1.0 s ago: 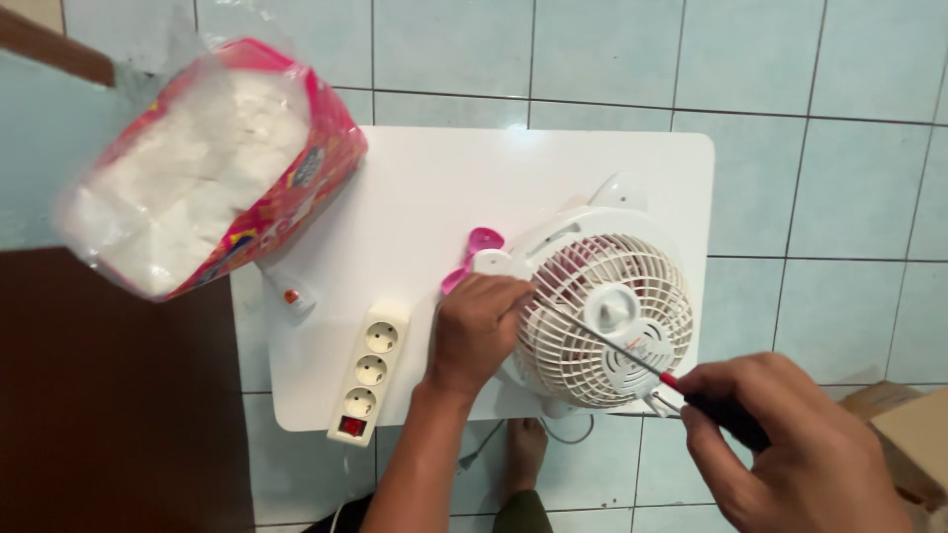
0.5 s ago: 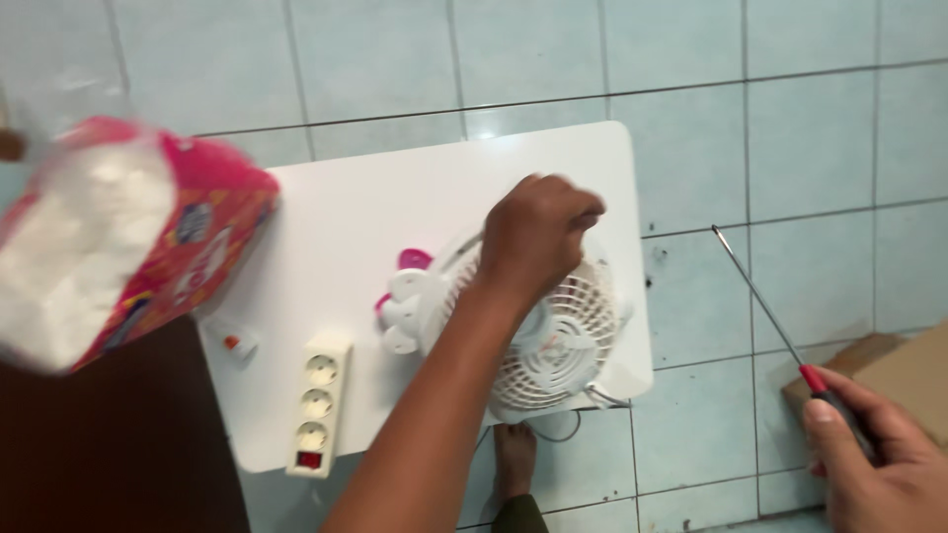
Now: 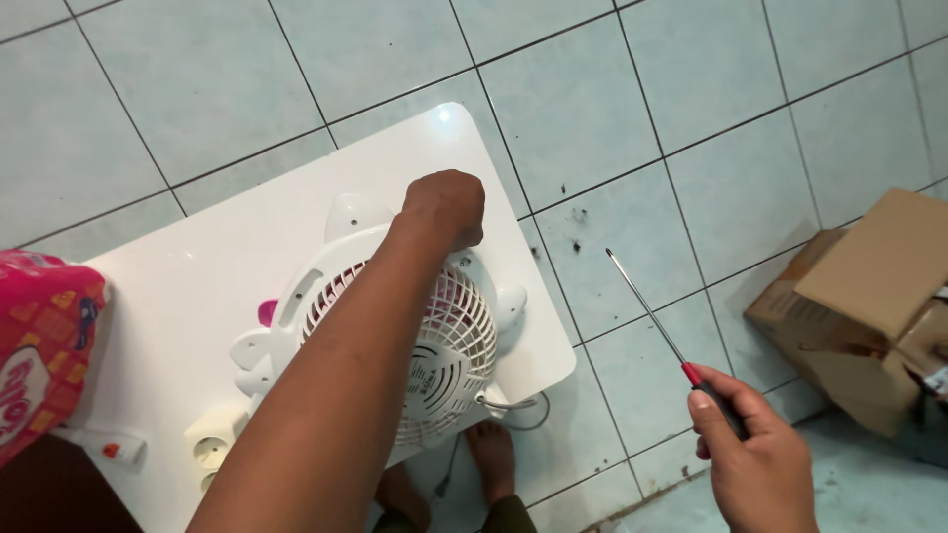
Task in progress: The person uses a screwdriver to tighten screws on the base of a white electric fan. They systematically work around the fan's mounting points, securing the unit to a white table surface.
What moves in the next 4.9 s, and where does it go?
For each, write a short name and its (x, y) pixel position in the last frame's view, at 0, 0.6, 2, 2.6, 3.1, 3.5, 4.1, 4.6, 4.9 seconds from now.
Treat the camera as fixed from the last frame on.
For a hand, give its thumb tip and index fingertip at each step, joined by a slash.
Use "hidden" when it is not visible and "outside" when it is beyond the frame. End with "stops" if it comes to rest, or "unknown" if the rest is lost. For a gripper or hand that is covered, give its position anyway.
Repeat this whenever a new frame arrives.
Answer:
screwdriver with red and black handle: (681, 361) (611, 351) (304, 367) (296, 365) (281, 348) (221, 379) (242, 364) (248, 370) (232, 376)
left hand: (463, 229)/(460, 224) (211, 314)/(200, 302) (311, 328)/(308, 290) stops
right hand: (695, 399)/(695, 378) (637, 371)/(619, 372) (335, 423)/(314, 380) (305, 391)/(325, 371) (304, 374)/(308, 349) (244, 407)/(230, 388) (264, 399)/(260, 353) (326, 404)/(264, 387) (272, 424)/(248, 389)

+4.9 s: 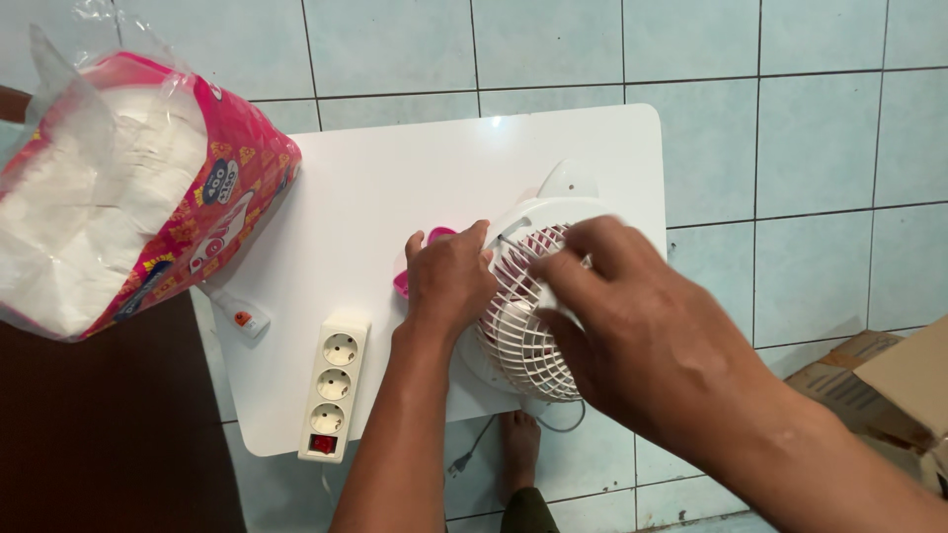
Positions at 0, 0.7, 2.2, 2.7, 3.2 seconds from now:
screwdriver with red and black handle: (539, 258) (558, 260) (550, 246) (548, 245) (551, 236)
left hand: (484, 255)/(486, 224) (480, 256)/(483, 232) (482, 253)/(484, 226) (486, 253)/(492, 196) (524, 243)/(535, 224)
right hand: (563, 309)/(554, 272) (583, 280)/(599, 274) (591, 275)/(584, 234) (605, 258)/(580, 245) (586, 273)/(570, 227)

